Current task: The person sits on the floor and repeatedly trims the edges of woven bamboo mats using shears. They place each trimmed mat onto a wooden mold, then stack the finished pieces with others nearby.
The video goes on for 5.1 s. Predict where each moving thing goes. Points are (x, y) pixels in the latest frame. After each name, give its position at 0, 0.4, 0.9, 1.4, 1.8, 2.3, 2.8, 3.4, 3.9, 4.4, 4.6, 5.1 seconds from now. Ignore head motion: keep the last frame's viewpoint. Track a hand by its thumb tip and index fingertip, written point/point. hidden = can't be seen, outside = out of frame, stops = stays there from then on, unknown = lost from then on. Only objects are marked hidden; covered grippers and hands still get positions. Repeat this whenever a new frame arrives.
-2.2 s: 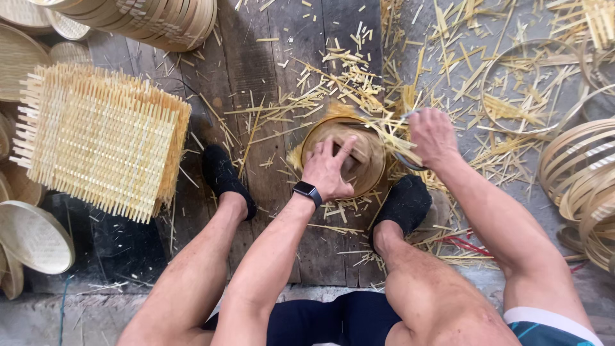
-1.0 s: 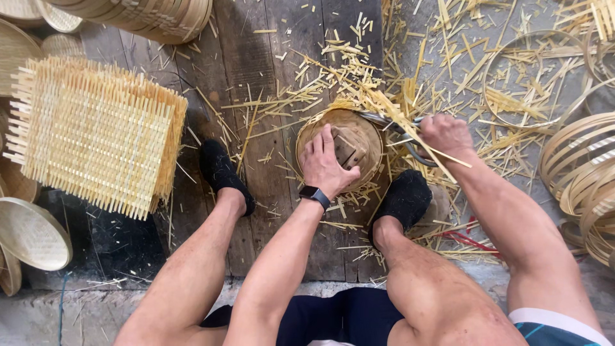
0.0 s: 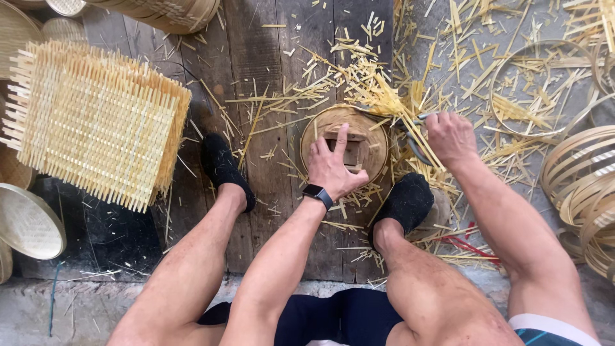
metal shears: (402, 125) (405, 128) (416, 107) (458, 99) stops
round wooden mold with handle: (344, 149) (346, 150) (351, 151) (355, 155) (364, 157) (357, 162) (356, 148) (356, 139) (379, 147) (411, 167) (405, 170) (399, 169)
round woven bamboo tray: (344, 149) (346, 150) (351, 152) (356, 154) (364, 157) (356, 162) (355, 148) (348, 136) (366, 139) (334, 133) (334, 134) outside
left hand: (361, 174)/(344, 121) (352, 181)/(359, 131) (345, 188)/(372, 142) (339, 120)/(334, 114) (348, 118)/(346, 116) (315, 161)/(315, 158) (328, 179)/(330, 180) (323, 169)/(323, 154) (337, 139)/(338, 123) (302, 158)/(309, 157) (304, 169)/(306, 151) (238, 72)/(244, 75)
right hand: (426, 126)/(437, 127) (425, 127)/(437, 129) (434, 122)/(446, 130) (401, 147)/(405, 140) (392, 146)/(398, 145) (393, 162)/(393, 163) (391, 169)/(389, 167) (376, 164)/(407, 131) (378, 166)/(398, 130) (429, 178)/(430, 144) (427, 181)/(427, 147) (431, 179)/(431, 150)

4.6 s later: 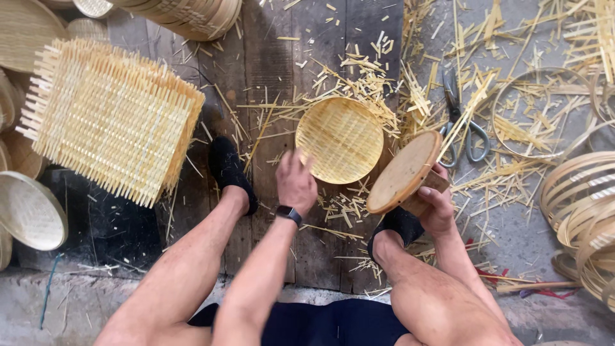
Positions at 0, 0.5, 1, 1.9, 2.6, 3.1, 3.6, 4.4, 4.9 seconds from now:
round wooden mold with handle: (406, 174) (401, 174) (397, 172) (313, 153) (314, 151) hidden hidden hidden hidden
round woven bamboo tray: (339, 140) (286, 13) outside hidden hidden hidden hidden outside outside
square woven bamboo mat: (108, 123) (108, 123) (108, 123) (108, 123) (219, 111) (350, 147) (342, 145) (349, 140) (349, 140)
thin bamboo hoop: (543, 113) (543, 113) (543, 113) (543, 113) (543, 113) (543, 113) (543, 113) (539, 68) (392, 103)
left hand: (306, 175)/(310, 157) (253, 77)/(258, 80) outside (293, 148)/(288, 134) (240, 152)/(238, 156) (305, 160)/(281, 144) (305, 152)/(297, 142) (326, 114)/(329, 105) (299, 123)/(330, 121)
right hand: (425, 191)/(425, 160) (428, 190)/(429, 163) (428, 192)/(430, 166) (378, 159)/(362, 156) (396, 162)/(386, 160) (383, 157)/(390, 153) (423, 144)/(430, 141) outside (502, 124)/(508, 95)

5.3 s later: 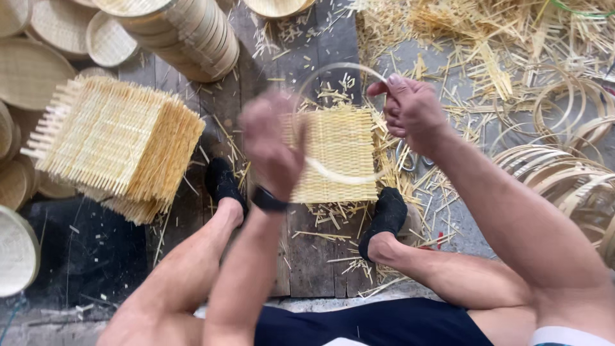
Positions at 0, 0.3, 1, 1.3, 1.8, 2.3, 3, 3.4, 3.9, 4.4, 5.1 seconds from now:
thin bamboo hoop: (346, 123) (339, 148) (324, 143) (325, 161) (325, 162) (328, 162) (329, 166) (339, 162) (329, 157) (325, 162) (326, 161)
left hand: (306, 118)/(285, 98) (277, 117)/(291, 132) (268, 136)/(274, 139) (287, 162)/(284, 157) (288, 164)/(286, 158) (291, 166)/(286, 161) (292, 168)/(287, 162) (325, 121)/(322, 119) (317, 114)/(317, 119) (314, 111)/(317, 115) (306, 111)/(298, 102)
right hand: (393, 76)/(373, 96) (379, 100)/(368, 121) (365, 133)/(367, 128) (359, 149)/(363, 145) (362, 153)/(365, 149) (364, 153)/(366, 149) (365, 156)/(369, 151) (317, 200)/(309, 164) (326, 125)/(325, 114) (332, 117)/(332, 122) (305, 114)/(311, 118)

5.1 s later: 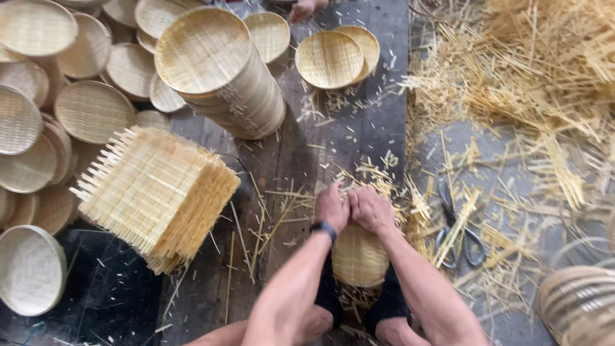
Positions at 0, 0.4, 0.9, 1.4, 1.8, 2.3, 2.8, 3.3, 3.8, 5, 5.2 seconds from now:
metal shears: (454, 224) (454, 224) (454, 224) (454, 224) (454, 224) (454, 224) (454, 224) (454, 224) (459, 238) (445, 253) (418, 247)
round wooden mold with handle: hidden hidden hidden hidden hidden (361, 235) (366, 241) (380, 239) (383, 240) (369, 235) (369, 235)
square woven bamboo mat: (360, 240) (356, 238) (352, 238) (354, 238) (363, 241) (361, 234) (367, 240) (382, 237) (384, 238) (371, 233) (371, 233)
thin bamboo hoop: (360, 242) (356, 241) (352, 241) (354, 241) (364, 241) (361, 237) (366, 242) (381, 240) (383, 240) (369, 236) (369, 236)
left hand: (349, 194)/(342, 182) (323, 215)/(320, 222) (320, 218)/(309, 221) (320, 219)/(320, 227) (339, 221)/(335, 213) (355, 277)/(361, 269) (307, 242)/(306, 236) (343, 232)/(338, 221) (383, 264)/(386, 219) (385, 258)/(350, 218) (376, 264)/(355, 216)
right hand: (348, 197)/(352, 200) (332, 199)/(344, 205) (321, 214)/(332, 209) (318, 211)/(330, 207) (363, 210)/(373, 193) (418, 254)/(427, 240) (357, 268)/(344, 229) (363, 264)/(368, 222) (448, 259)/(458, 251) (415, 253)/(418, 254) (403, 257)/(409, 270)

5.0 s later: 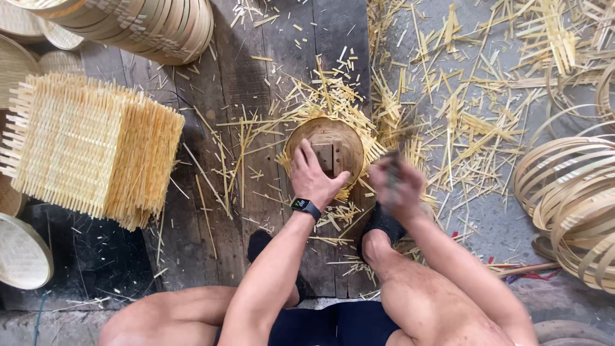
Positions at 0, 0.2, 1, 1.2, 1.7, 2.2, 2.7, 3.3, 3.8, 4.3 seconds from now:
metal shears: (394, 163) (375, 159) (398, 159) (366, 165) (389, 154) (385, 147) (386, 143) (390, 146) (390, 142) (382, 143)
round wooden mold with handle: (326, 154) (326, 154) (327, 162) (326, 162) (334, 157) stops
square woven bamboo mat: (327, 152) (327, 152) (329, 162) (328, 162) (336, 157) (337, 162) (338, 161) (335, 160) (337, 160) (332, 161)
thin bamboo hoop: (326, 155) (326, 155) (327, 162) (326, 162) (334, 157) stops
left hand: (346, 175)/(301, 139) (338, 182)/(307, 136) (327, 186)/(323, 138) (328, 186)/(322, 137) (351, 175)/(325, 132) (343, 186)/(339, 136) (339, 185)/(349, 137) (342, 180)/(318, 134) (336, 185)/(334, 136) (352, 176)/(305, 140)
right hand: (367, 167)/(373, 167) (363, 172)/(372, 183) (375, 181)/(378, 181) (360, 182)/(368, 190) (391, 174)/(415, 163) (395, 163)/(416, 151) (399, 157)/(411, 152) (398, 158)/(414, 150) (397, 154)/(417, 146) (391, 157)/(408, 141)

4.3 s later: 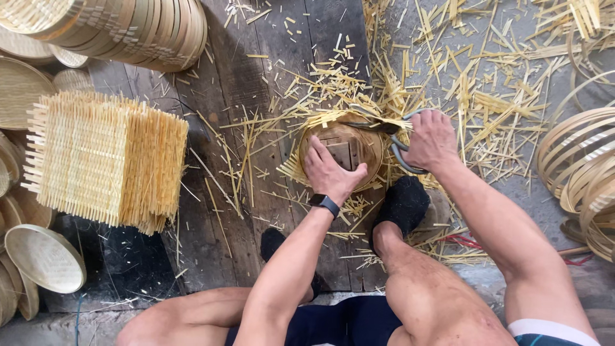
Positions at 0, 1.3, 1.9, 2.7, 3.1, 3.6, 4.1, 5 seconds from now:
metal shears: (390, 129) (388, 130) (390, 132) (381, 130) (379, 132) (380, 134) (457, 149) (446, 100)
left hand: (362, 166)/(309, 133) (358, 169)/(319, 131) (349, 185)/(338, 133) (363, 175)/(339, 142) (357, 184)/(354, 148) (355, 180)/(326, 135) (357, 158)/(309, 132) (338, 121)/(336, 118)
right hand: (404, 142)/(421, 123) (399, 142)/(419, 126) (414, 131)/(424, 132) (398, 145)/(414, 129) (405, 145)/(415, 130) (408, 137)/(414, 128) (449, 163)/(470, 177) (398, 142)/(407, 128)

